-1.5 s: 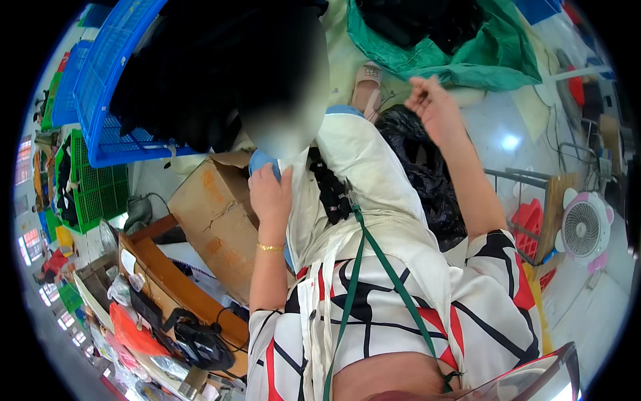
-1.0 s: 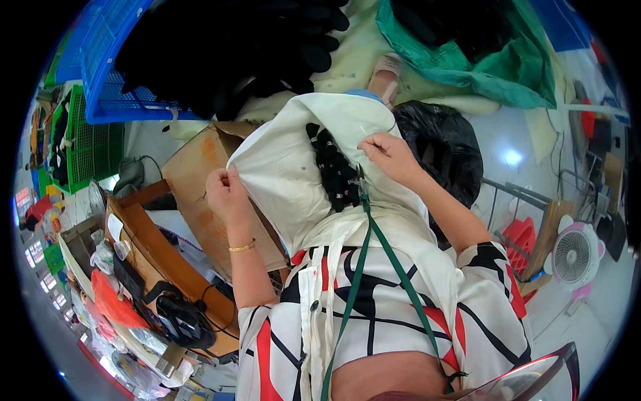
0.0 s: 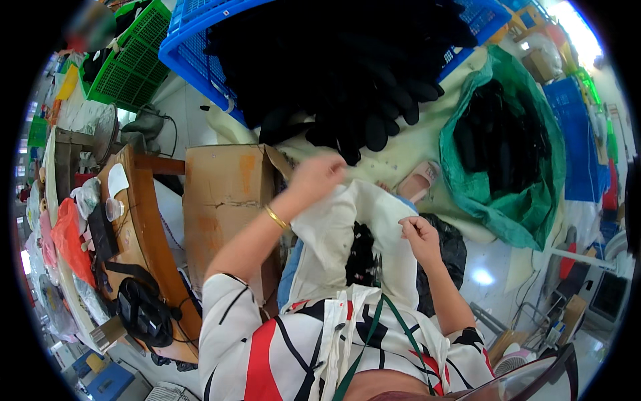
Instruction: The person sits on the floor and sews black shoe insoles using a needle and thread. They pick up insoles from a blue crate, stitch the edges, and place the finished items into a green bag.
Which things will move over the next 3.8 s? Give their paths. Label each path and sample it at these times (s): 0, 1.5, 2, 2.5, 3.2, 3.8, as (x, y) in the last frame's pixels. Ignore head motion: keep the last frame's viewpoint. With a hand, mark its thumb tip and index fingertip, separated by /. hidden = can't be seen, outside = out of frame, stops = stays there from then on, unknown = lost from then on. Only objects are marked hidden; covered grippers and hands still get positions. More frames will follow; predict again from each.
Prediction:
stack of black cloth shoes: hidden (276, 50) (280, 52) (300, 81) (209, 199) (215, 203)
left hand: (343, 175)/(342, 167) (241, 79)/(249, 77) (255, 56)/(253, 71) (285, 112)/(286, 115) (219, 236)/(226, 228) (223, 208)/(201, 199)
right hand: (404, 224)/(400, 223) (307, 62)/(325, 52) (298, 50)/(321, 51) (330, 90)/(335, 83) (227, 182)/(229, 156) (224, 210)/(219, 193)

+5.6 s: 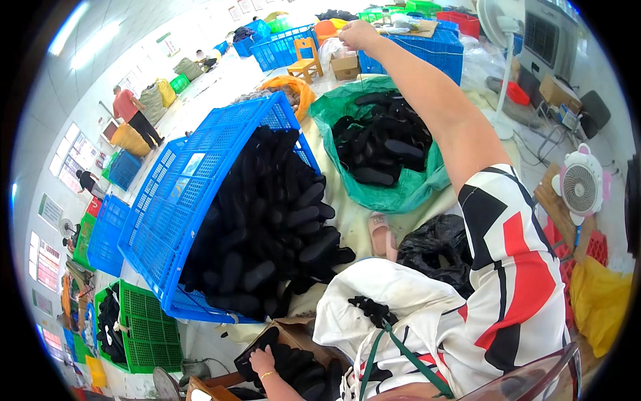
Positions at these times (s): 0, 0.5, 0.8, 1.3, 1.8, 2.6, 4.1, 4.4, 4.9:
stack of black cloth shoes: (292, 367) (294, 373) (294, 374) (275, 375) stops
single black cloth shoe: (235, 304) (235, 304) (235, 304) (235, 304) (235, 304) (235, 304) (240, 302) (258, 297) (298, 304)
sewing needle with black thread: (342, 35) (366, 32) (362, 34) (352, 262) (392, 193) (384, 233) (341, 282) (340, 285) (324, 296)
left hand: (269, 346)/(261, 352) (267, 349)/(260, 353) (268, 353)/(261, 357) (316, 308)/(303, 296) (331, 304)/(336, 305) (301, 309)/(308, 312) (243, 300)/(243, 301) (257, 300)/(260, 294) (280, 304)/(287, 297)
right hand: (338, 36)/(339, 39) (359, 34)/(358, 31) (360, 35)/(361, 37) (356, 263)/(355, 264) (392, 190)/(390, 194) (384, 237)/(383, 235) (343, 295)/(343, 291) (344, 294)/(344, 291) (334, 323)/(319, 299)

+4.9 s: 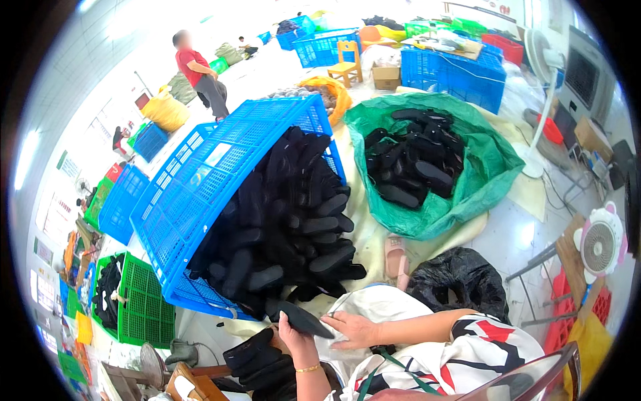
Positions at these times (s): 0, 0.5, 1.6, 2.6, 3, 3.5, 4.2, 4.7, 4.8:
single black cloth shoe: (301, 319) (343, 326) (344, 356) (353, 351) (354, 349) (360, 363) (363, 360) (353, 356) (350, 354)
sewing needle with black thread: (329, 316) (358, 313) (369, 301) (384, 321) (390, 323) (376, 312) (367, 328) (368, 327) (365, 331)
left hand: (282, 313)/(291, 307) (335, 335)/(333, 338) (334, 355)/(338, 350) (369, 366)/(358, 360) (370, 353)/(360, 341) (343, 331)/(365, 330) (369, 341)/(359, 330) (368, 336)/(366, 330) (368, 338)/(366, 330)
right hand: (333, 344)/(323, 318) (354, 321)/(348, 315) (374, 306)/(372, 304) (392, 338)/(391, 335) (393, 335)/(393, 333) (379, 317)/(379, 316) (369, 329)/(368, 333) (370, 328)/(373, 326) (368, 333)/(370, 330)

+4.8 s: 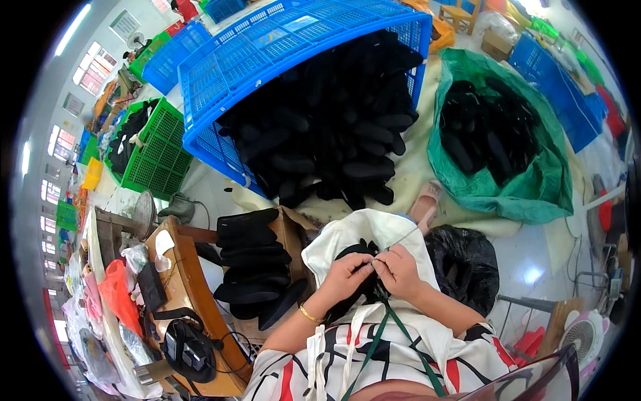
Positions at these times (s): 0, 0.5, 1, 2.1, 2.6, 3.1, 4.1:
single black cloth shoe: (346, 276) (331, 276) (342, 284) (341, 290) (344, 286) (343, 293) (350, 277)
sewing needle with black thread: (374, 260) (375, 253) (370, 258) (370, 255) (378, 245) (364, 263) (371, 275)
small black bow with silver bead: (370, 265) (375, 263) (371, 267) (360, 262) (369, 250) (362, 259) (363, 277)
left hand: (372, 267)/(374, 259) (368, 262)/(376, 258) (367, 269)/(371, 267) (346, 257)/(350, 249) (342, 247)/(353, 245) (361, 265)/(362, 258) (359, 280)/(363, 271)
right hand: (376, 263)/(379, 261) (380, 252)/(380, 257) (374, 259)/(378, 260) (374, 263)/(374, 268) (382, 250)/(378, 255) (369, 260)/(373, 244) (385, 278)/(380, 274)

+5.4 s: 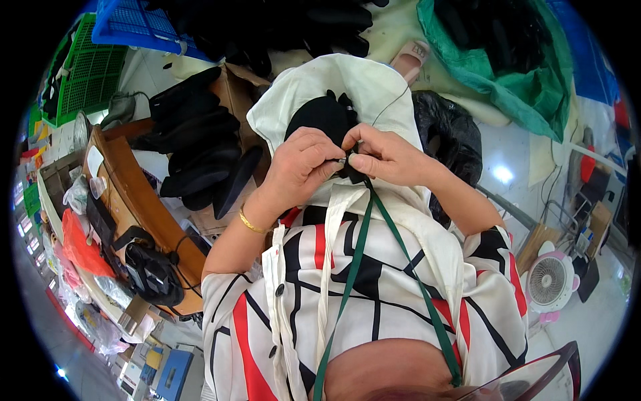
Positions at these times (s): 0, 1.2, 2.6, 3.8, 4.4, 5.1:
sewing needle with black thread: (346, 157) (357, 131) (329, 156) (384, 116) (320, 134) (325, 135)
small black bow with silver bead: (340, 160) (327, 130) (329, 136) (314, 163) (315, 155) (318, 154)
left hand: (339, 166)/(340, 154) (324, 136)/(321, 127) (328, 140)/(328, 130) (309, 141)/(309, 141) (309, 132)/(307, 141) (312, 134)/(312, 139)
right hand: (355, 161)/(353, 152) (368, 145)/(362, 134) (329, 175)/(335, 173) (380, 120)/(373, 116) (333, 141)/(330, 138) (333, 139)/(332, 136)

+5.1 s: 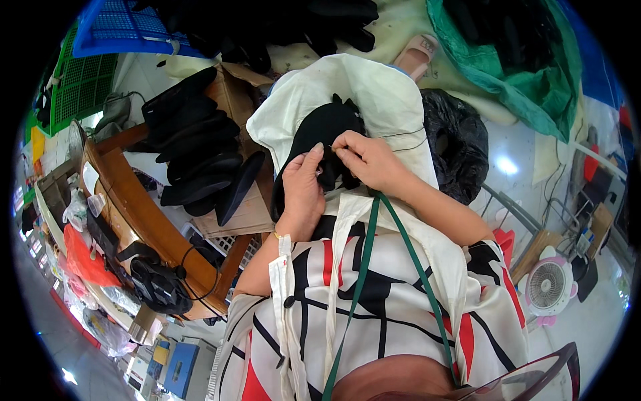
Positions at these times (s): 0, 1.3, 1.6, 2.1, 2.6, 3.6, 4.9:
single black cloth shoe: (319, 143) (304, 169) (340, 155) (345, 143) (347, 142) (341, 134) (341, 134)
sewing needle with black thread: (333, 148) (329, 129) (460, 58) (572, 151) (559, 158) (371, 164) (378, 168)
small black bow with silver bead: (324, 168) hidden hidden hidden (347, 170) (359, 164) (371, 169)
left hand: (318, 148)/(319, 152) (334, 153)/(327, 164) (341, 153)/(323, 163) (355, 174)/(358, 147) (352, 176)/(339, 163) (353, 157)/(356, 165) (371, 170)/(368, 166)
right hand: (341, 153)/(339, 149) (325, 132)/(328, 137) (489, 55)/(487, 66) (587, 153)/(583, 152) (573, 157)/(570, 156) (382, 171)/(376, 164) (381, 172)/(379, 175)

